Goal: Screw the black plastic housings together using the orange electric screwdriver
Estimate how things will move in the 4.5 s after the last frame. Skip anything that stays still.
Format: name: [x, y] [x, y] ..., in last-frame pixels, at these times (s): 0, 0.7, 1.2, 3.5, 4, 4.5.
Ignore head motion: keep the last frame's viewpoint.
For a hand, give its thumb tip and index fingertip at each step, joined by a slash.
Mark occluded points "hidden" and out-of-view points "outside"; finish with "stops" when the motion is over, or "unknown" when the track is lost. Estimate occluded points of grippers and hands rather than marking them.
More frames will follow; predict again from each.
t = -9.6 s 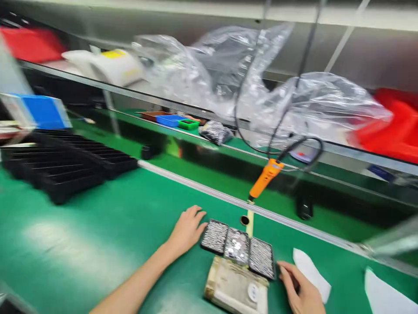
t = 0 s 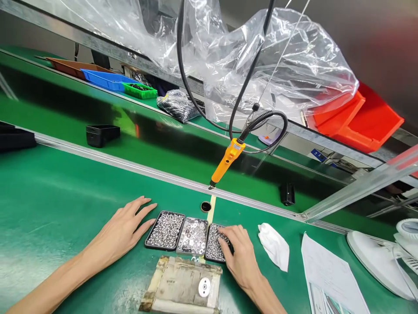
black plastic housing: [103, 135] [103, 135] [103, 135] [120, 139] [135, 155] [211, 231]
left hand: [152, 221]/[156, 206] [153, 220]/[157, 206] [153, 221]/[157, 206] [122, 143]/[110, 139] [126, 151]/[126, 154] [194, 268]/[207, 252]
right hand: [222, 240]/[217, 233] [222, 245]/[220, 250] [215, 291]/[207, 286] unknown

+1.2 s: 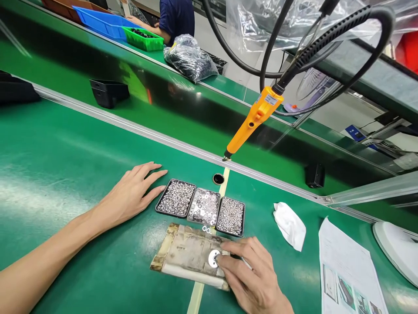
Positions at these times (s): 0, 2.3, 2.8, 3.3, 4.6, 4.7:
black plastic housing: [109, 92] [127, 100] [142, 118] [224, 208] [222, 243] [221, 251]
left hand: [163, 188]/[168, 173] [126, 103]/[114, 97] [127, 109]/[129, 113] [203, 248]/[219, 239] [195, 253]/[202, 215] [193, 262]/[204, 224]

